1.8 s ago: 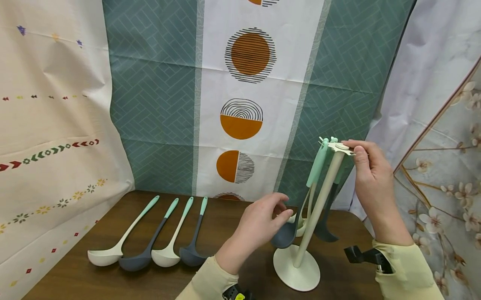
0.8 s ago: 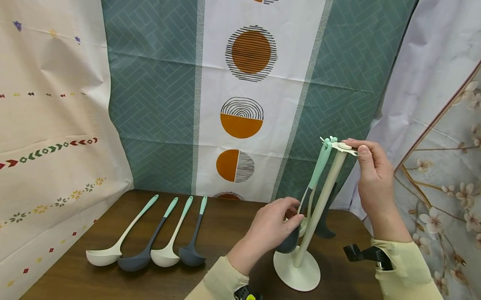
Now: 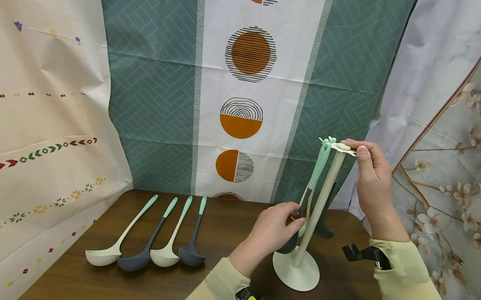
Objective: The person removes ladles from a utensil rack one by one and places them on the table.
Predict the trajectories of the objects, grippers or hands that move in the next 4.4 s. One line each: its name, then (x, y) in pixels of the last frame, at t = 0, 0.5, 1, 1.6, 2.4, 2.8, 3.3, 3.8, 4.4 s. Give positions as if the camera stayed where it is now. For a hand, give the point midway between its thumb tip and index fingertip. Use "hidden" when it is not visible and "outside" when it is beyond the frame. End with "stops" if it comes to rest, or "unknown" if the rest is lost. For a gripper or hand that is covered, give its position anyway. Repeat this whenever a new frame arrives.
right hand: (353, 144) (353, 144) (352, 144) (353, 145) (348, 147) (349, 145) (351, 144) (343, 143) (337, 139)

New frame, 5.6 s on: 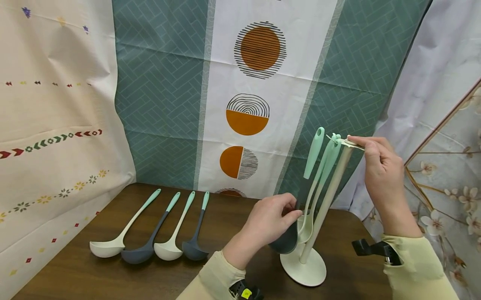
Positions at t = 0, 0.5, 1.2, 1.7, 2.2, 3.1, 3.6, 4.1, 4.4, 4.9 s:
dark grey ladle with mint handle: (301, 193) (297, 193) (287, 190) (274, 188) (264, 190) (255, 199) (245, 206) (240, 209) (238, 210) (234, 211)
left hand: (297, 214) (295, 213) (284, 210) (270, 208) (259, 208) (251, 213) (240, 218) (236, 220) (233, 220) (229, 223)

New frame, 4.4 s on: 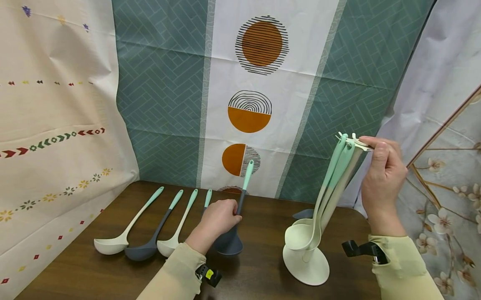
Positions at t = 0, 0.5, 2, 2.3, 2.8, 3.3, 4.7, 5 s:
dark grey ladle with mint handle: (240, 208) (237, 209) (228, 220) (227, 222) (225, 225) (224, 227) (220, 242) (220, 242)
left hand: (235, 218) (231, 221) (223, 230) (223, 230) (221, 233) (220, 231) (221, 219) (225, 214)

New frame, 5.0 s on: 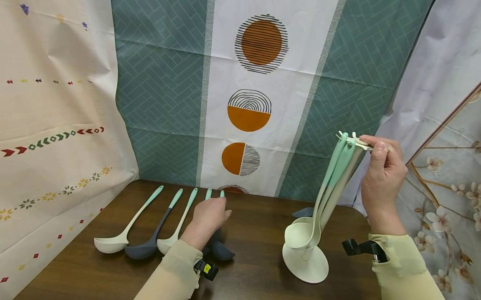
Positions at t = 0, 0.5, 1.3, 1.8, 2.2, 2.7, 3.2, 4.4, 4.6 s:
left hand: (225, 213) (233, 207) (247, 204) (262, 205) (277, 203) (295, 205) (307, 204) (318, 214) (317, 214)

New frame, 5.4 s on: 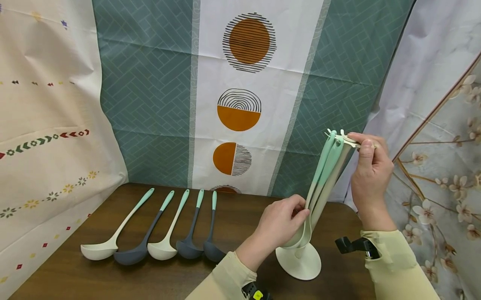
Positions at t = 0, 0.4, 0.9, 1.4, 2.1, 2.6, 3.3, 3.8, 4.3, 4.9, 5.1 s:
cream ladle with mint handle: (310, 197) (309, 197) (307, 197) (307, 196) (304, 194) (302, 193) (299, 192) (286, 197) (268, 201) (253, 206) (250, 208)
left hand: (306, 212) (305, 212) (304, 211) (303, 210) (302, 208) (300, 208) (297, 206) (284, 210) (266, 213) (250, 215) (247, 216)

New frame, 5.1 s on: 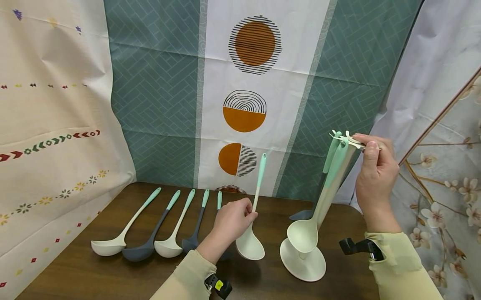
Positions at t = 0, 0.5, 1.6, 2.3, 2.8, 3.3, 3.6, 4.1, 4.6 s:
cream ladle with mint handle: (254, 208) (249, 212) (241, 219) (238, 223) (236, 225) (235, 226) stops
left hand: (252, 216) (247, 219) (238, 224) (235, 228) (232, 231) stops

